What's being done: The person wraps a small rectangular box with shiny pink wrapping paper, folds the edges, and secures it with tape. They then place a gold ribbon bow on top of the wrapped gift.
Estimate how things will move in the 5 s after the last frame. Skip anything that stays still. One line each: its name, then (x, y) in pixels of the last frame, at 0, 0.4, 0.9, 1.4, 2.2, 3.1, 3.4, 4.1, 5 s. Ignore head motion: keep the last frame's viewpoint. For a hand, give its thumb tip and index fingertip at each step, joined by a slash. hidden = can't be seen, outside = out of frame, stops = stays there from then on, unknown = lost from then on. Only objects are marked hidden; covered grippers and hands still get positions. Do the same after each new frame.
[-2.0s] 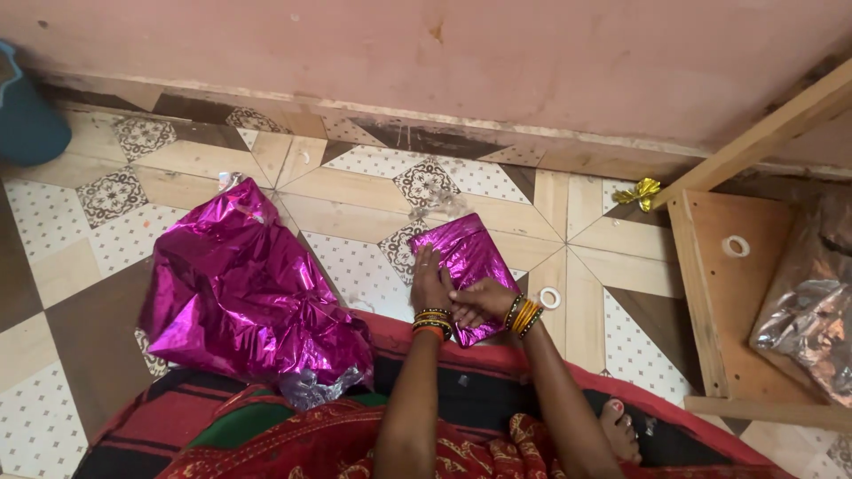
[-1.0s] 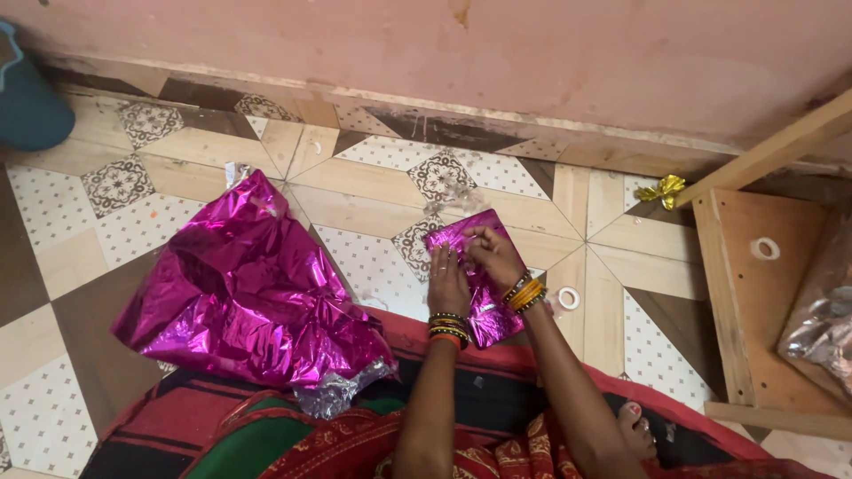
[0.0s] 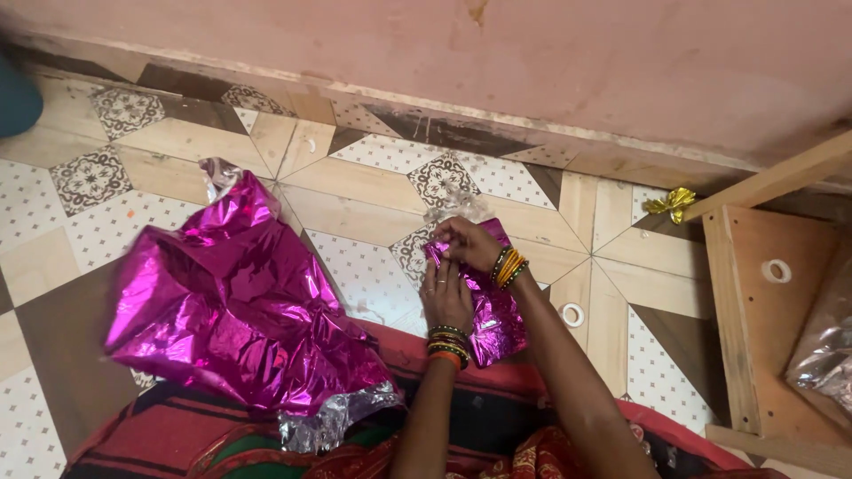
pink foil-wrapped gift box: (478, 290) (481, 291) (479, 290) (479, 289) (478, 291) (484, 296) (493, 297) (492, 301) (471, 311)
left hand: (463, 279)/(451, 260) (463, 280)/(451, 262) (463, 280)/(452, 264) (463, 279)/(453, 263) (463, 281)/(453, 270) (419, 278)/(425, 274) (447, 240)/(435, 236) (469, 235)/(434, 250) (432, 258)/(412, 277)
right hand: (446, 252)/(437, 235) (444, 252)/(429, 225) (441, 254)/(438, 249) (439, 253)/(436, 252) (448, 260)/(431, 258) (519, 245)/(523, 244) (534, 316)/(548, 304) (527, 361)/(539, 292) (461, 235)/(445, 217)

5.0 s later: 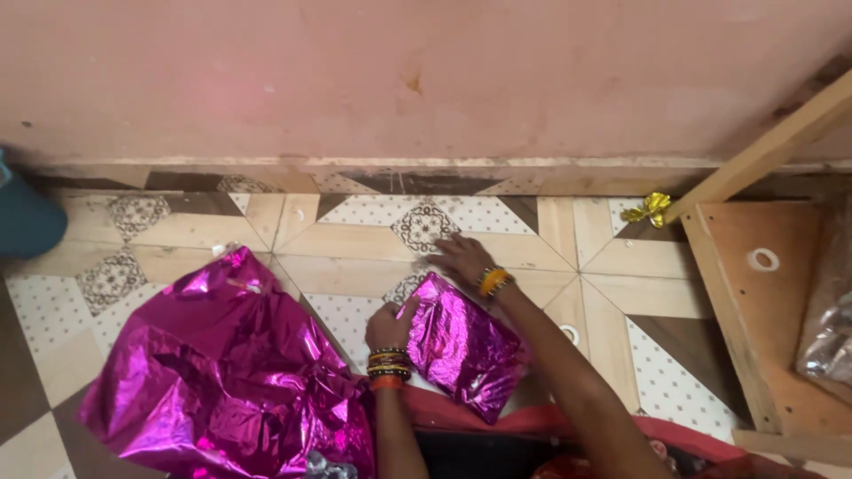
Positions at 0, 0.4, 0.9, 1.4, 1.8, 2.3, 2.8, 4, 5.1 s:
pink foil-wrapped gift box: (463, 346) (463, 338) (451, 287) (459, 291) (460, 289) (457, 283) stops
gold ribbon bow: (650, 209) (650, 209) (650, 209) (650, 209) (650, 209) (650, 209) (650, 209) (491, 254) (458, 275)
crumpled clear plastic scrap: (446, 247) (544, 264) (553, 272) (562, 280) stops
left hand: (416, 300)/(403, 321) (415, 289)/(406, 310) (381, 272)/(385, 265) (372, 281)/(379, 283) (396, 282)/(388, 270) (394, 280)/(382, 268) (404, 277)/(395, 270) (480, 265)/(464, 248) (458, 284)/(447, 275)
right hand: (446, 271)/(427, 257) (509, 283)/(522, 275) (479, 300)/(481, 280) (459, 339)/(462, 313) (527, 286)/(527, 277) (531, 270)/(526, 263) (600, 273)/(593, 271) (530, 247)/(521, 241) (484, 289)/(481, 274)

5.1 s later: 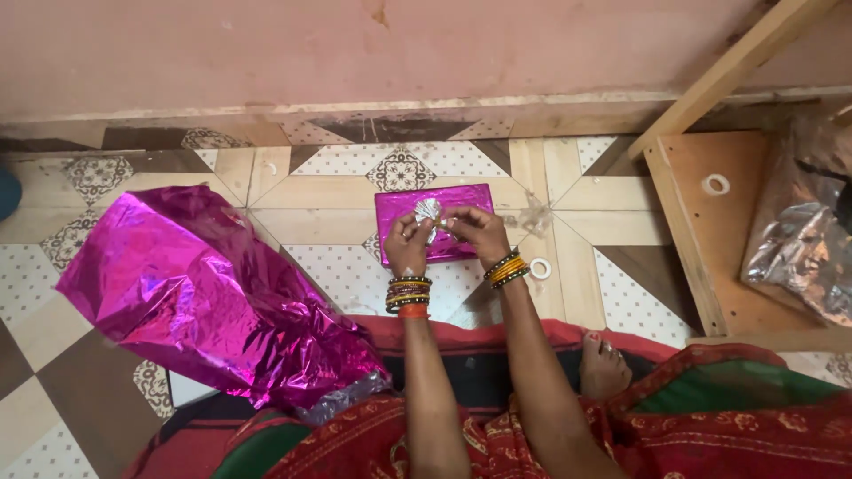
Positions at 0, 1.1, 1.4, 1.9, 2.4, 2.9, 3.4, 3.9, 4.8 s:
gold ribbon bow: (430, 218) (433, 213) (431, 208) (429, 213) (428, 208) (410, 209) (406, 216) (409, 210) (416, 187)
left hand: (428, 221)/(418, 214) (427, 228)/(419, 216) (400, 233)/(394, 227) (419, 225)/(423, 225) (405, 225)/(411, 225) (402, 225)/(404, 223) (412, 225)/(401, 227) (408, 224)/(387, 204) (417, 208)/(407, 199)
right hand: (452, 221)/(449, 209) (449, 215)/(448, 211) (445, 209)/(443, 209) (442, 212)/(442, 212) (442, 210)/(441, 207) (422, 217)/(420, 212) (421, 233)/(419, 227) (443, 218)/(442, 212) (436, 193)/(431, 172)

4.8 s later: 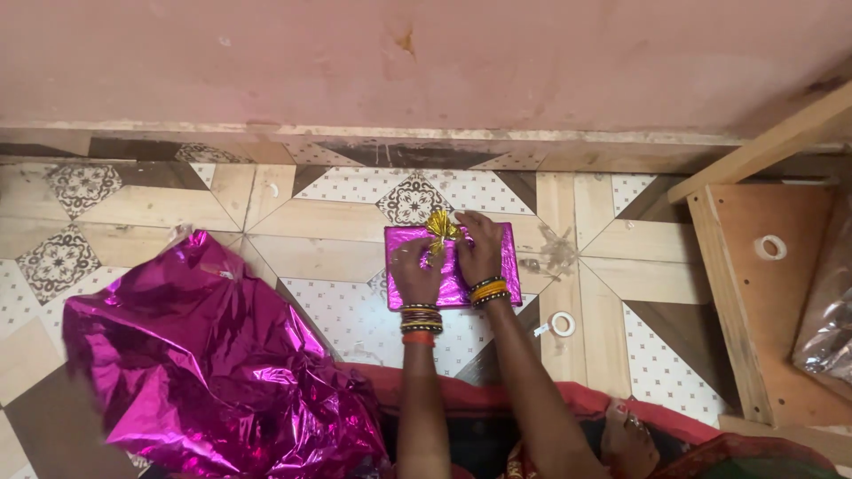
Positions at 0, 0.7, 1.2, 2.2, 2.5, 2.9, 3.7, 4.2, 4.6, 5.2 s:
pink foil-wrapped gift box: (451, 265) (451, 265) (451, 265) (451, 265) (451, 265) (457, 263) (456, 212) (466, 176) (464, 177) (470, 173)
gold ribbon bow: (441, 230) (427, 234) (427, 233) (432, 239) (432, 237) (443, 161) stops
left hand: (439, 252)/(429, 240) (416, 260)/(422, 243) (422, 260)/(419, 239) (425, 261)/(419, 237) (419, 266)/(420, 236) (410, 252)/(398, 230) (390, 199)/(386, 205) (400, 173)/(398, 163) (395, 181)/(387, 165) (393, 184)/(396, 160)
right hand: (462, 238)/(459, 216) (436, 255)/(433, 248) (435, 259)/(427, 249) (439, 276)/(431, 260) (445, 271)/(429, 250) (474, 256)/(466, 243) (523, 204)/(526, 192) (536, 168)/(535, 156) (534, 173)/(539, 160) (527, 174)/(543, 156)

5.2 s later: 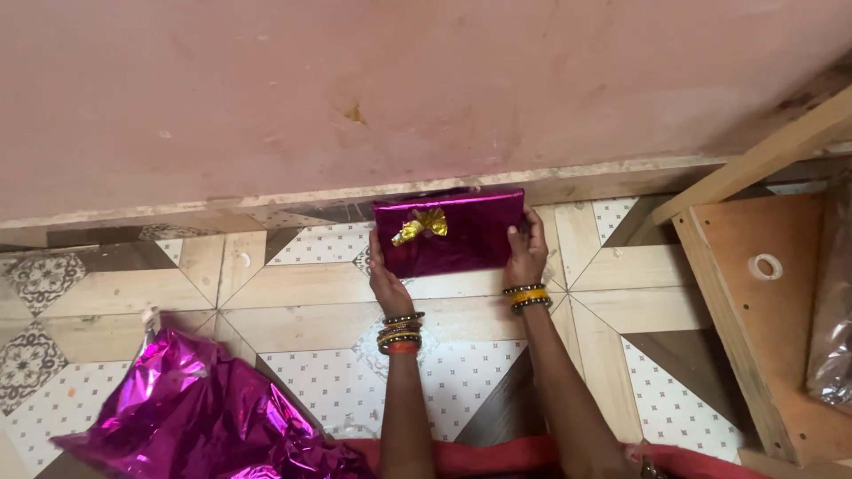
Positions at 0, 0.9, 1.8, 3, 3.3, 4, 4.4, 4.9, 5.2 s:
pink foil-wrapped gift box: (449, 233) (447, 221) (451, 219) (447, 218) (450, 221) (453, 226) (452, 223) (461, 213) (463, 213)
left hand: (368, 259)/(370, 230) (391, 251)/(374, 235) (374, 277)/(359, 263) (389, 267)/(375, 254) (386, 259)/(377, 249) (407, 235)/(378, 208) (430, 252)/(417, 231) (430, 233)/(417, 213) (427, 258)/(410, 241)
right hand: (508, 228)/(522, 206) (505, 220)/(516, 202) (530, 244)/(533, 227) (510, 232)/(523, 212) (505, 233)/(514, 210) (501, 256)/(493, 243) (471, 281)/(471, 264) (491, 281)/(513, 257) (485, 284)/(501, 254)

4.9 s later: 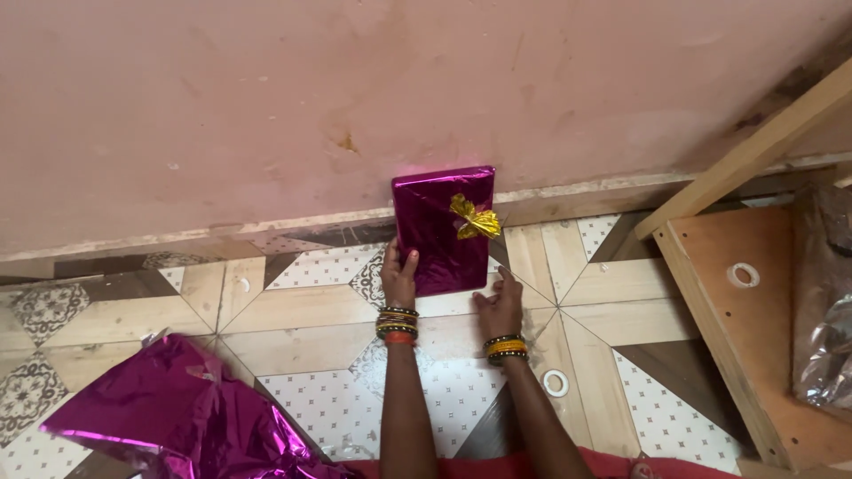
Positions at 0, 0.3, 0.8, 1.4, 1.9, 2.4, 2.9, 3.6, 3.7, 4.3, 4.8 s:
loose pink and silver foil sheet: (180, 419) (180, 419) (180, 419) (180, 419) (222, 455) (241, 448) (271, 405) (355, 385) (361, 386) (363, 389) (429, 358)
crumpled clear plastic scrap: (527, 327) (527, 327) (527, 327) hidden hidden (629, 370) (601, 384) stops
left hand: (417, 251)/(405, 232) (415, 275)/(399, 260) (401, 306)/(384, 284) (347, 340)/(333, 318) (197, 478)/outside (227, 439)/(200, 451) (377, 342)/(339, 328) outside outside outside outside
right hand: (476, 295)/(496, 272) (471, 299)/(485, 270) (472, 304)/(497, 271) (488, 374)/(497, 328) (542, 336)/(537, 330) (607, 344)/(609, 330) (456, 349)/(450, 331) (454, 336)/(459, 316) (460, 332)/(470, 315) (442, 382)/(445, 346) (526, 323)/(533, 299)

